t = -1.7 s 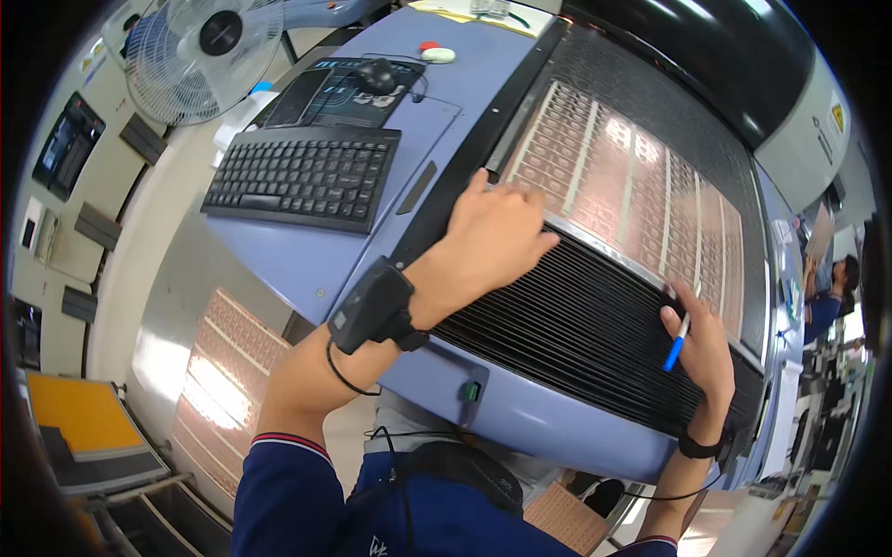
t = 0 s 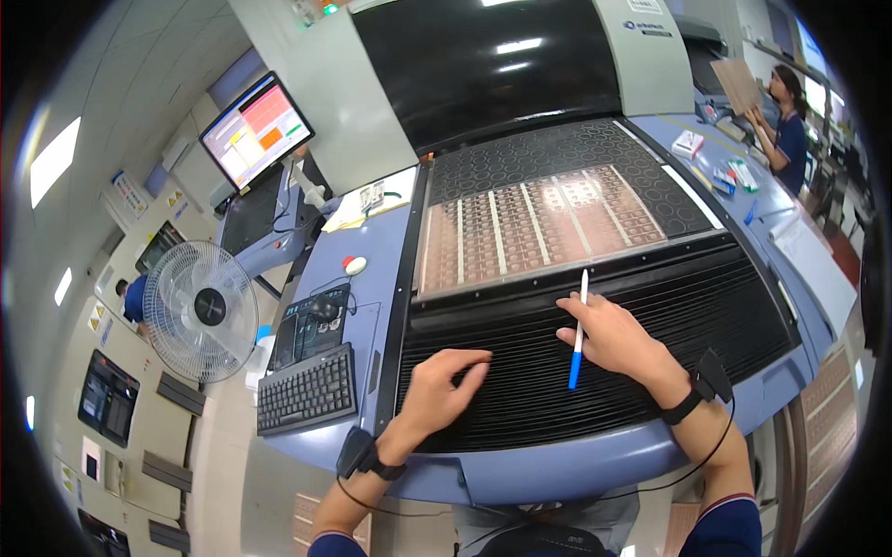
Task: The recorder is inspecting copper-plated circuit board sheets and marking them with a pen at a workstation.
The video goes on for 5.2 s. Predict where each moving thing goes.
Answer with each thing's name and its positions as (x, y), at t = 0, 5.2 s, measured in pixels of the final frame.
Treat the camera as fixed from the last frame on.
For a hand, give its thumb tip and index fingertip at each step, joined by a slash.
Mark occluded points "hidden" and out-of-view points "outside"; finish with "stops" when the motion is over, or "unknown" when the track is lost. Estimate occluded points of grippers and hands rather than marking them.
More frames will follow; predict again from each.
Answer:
left hand: (483, 366)/(485, 352) (543, 492)/(550, 489)

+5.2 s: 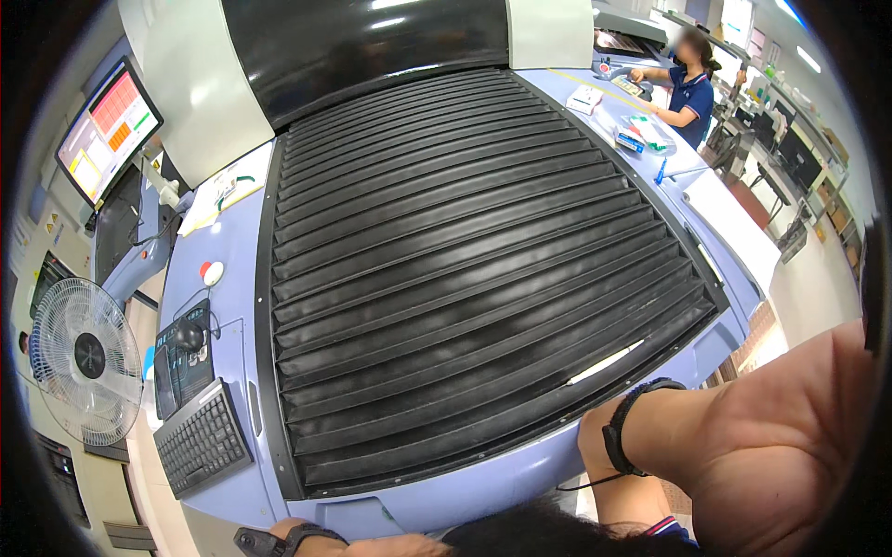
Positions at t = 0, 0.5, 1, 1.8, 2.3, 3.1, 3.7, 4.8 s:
white pen with blue cap: hidden hidden hidden (471, 313) (522, 265) (507, 284) (606, 341) (590, 376)
copper circuit board sheet: hidden hidden hidden (296, 129) (296, 129) (366, 259) (336, 411) (341, 412)
left hand: outside/(490, 554) (415, 294)/(437, 303) (352, 350)/(359, 345) (362, 346)/(348, 347) (325, 325)/(290, 308) (314, 348)/(261, 317) (280, 521)/(262, 496) (251, 526)/(259, 516)

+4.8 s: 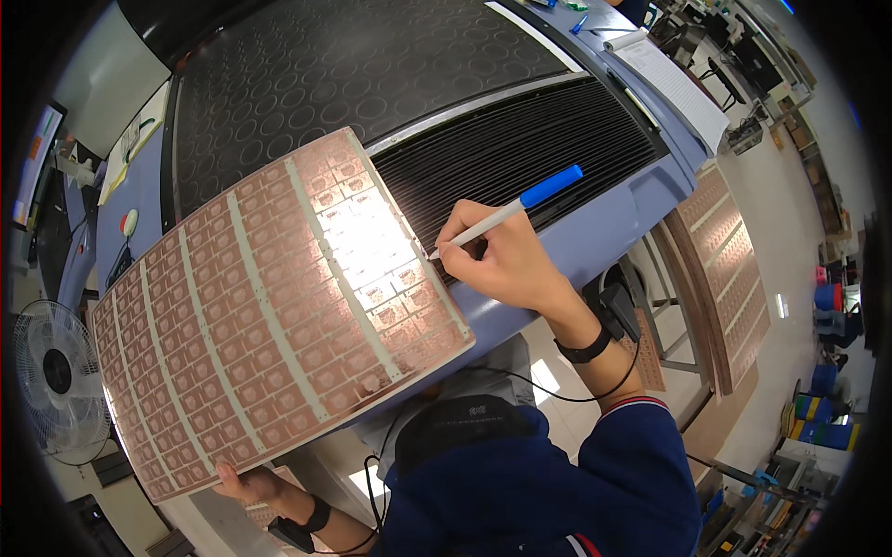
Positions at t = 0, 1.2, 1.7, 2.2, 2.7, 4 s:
white pen with blue cap: (505, 213) (569, 195) (556, 193) (561, 189) (679, 232) (802, 389)
copper circuit board sheet: (268, 315) outside (304, 539) (298, 537) (262, 535) (262, 535)
copper circuit board sheet: (725, 265) hidden hidden hidden hidden (826, 163)
left hand: (214, 466)/(219, 452) outside (376, 540)/(376, 539) (368, 541)/(375, 534) (324, 497)/(303, 499) (231, 449)/(212, 421)
right hand: (451, 251)/(454, 249) (511, 201)/(511, 205) (501, 198)/(502, 205) (502, 193)/(503, 200) (646, 178)/(631, 156) (814, 310)/(830, 297)

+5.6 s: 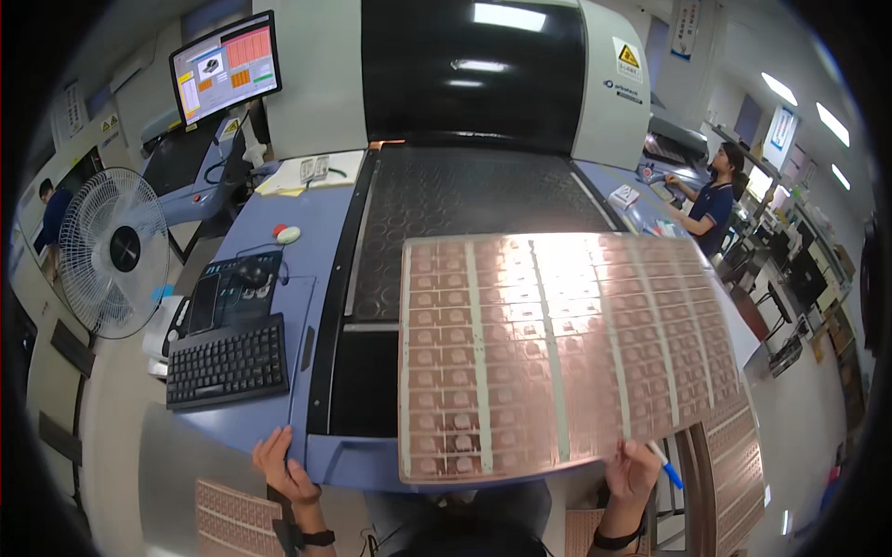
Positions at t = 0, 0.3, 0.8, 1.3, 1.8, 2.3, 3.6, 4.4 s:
white pen with blue cap: (661, 458) (659, 418) (494, 309) (483, 353) (482, 355) (487, 351) (483, 386) (479, 387)
copper circuit board sheet: (564, 355) (515, 360) (496, 250) (493, 270) (493, 269) (491, 251) hidden hidden
left hand: (295, 462)/(284, 435) (296, 458)/(289, 431) (295, 457)/(286, 429) (287, 463)/(278, 435) (219, 405)/(204, 391) (395, 354)/(392, 327) (446, 354)/(445, 344) (443, 365)/(443, 353)
right hand: (632, 434)/(630, 411) (620, 390)/(599, 356) (482, 305)/(492, 278) (468, 355)/(476, 317) (466, 358)/(475, 318) (470, 346)/(468, 319) (462, 378)/(451, 347) (464, 375)/(450, 356)

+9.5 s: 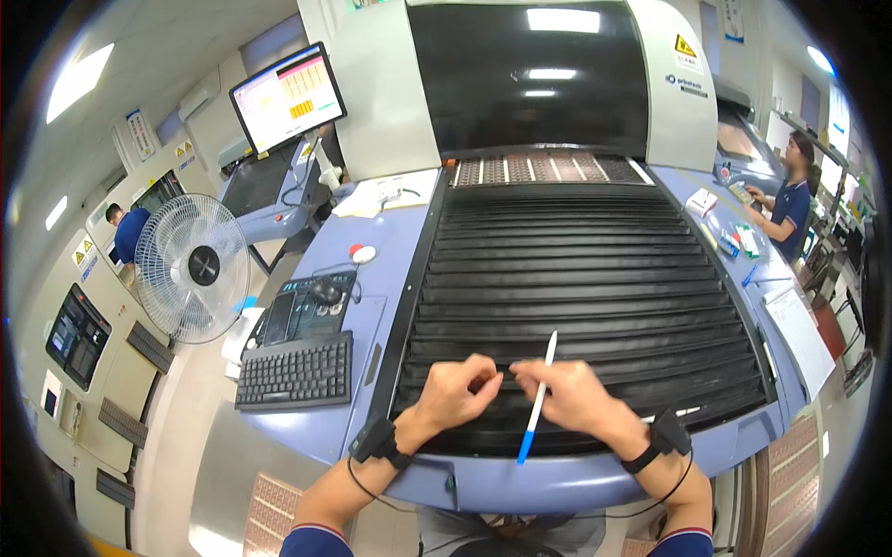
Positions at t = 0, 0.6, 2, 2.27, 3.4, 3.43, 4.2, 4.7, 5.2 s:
white pen with blue cap: (538, 398) (600, 331) (653, 295) (600, 352) (577, 370) (578, 370) (519, 384) (528, 407) (527, 414)
copper circuit board sheet: (549, 168) (549, 168) (506, 293) (532, 287) (565, 292) (566, 292) (553, 240) (553, 240) hidden
left hand: (498, 376)/(489, 373) (449, 332)/(427, 307) (482, 345)/(466, 318) (484, 350)/(466, 324) (316, 376)/(296, 357) (297, 381)/(277, 365) (475, 352)/(478, 338) (493, 379)/(502, 365) (495, 377)/(500, 366)
right hand: (529, 387)/(518, 368) (591, 313)/(589, 299) (595, 293)/(581, 282) (584, 336)/(591, 310) (565, 371)/(583, 351) (564, 371)/(582, 350) (501, 370)/(494, 353) (513, 390)/(506, 377) (511, 398)/(497, 376)

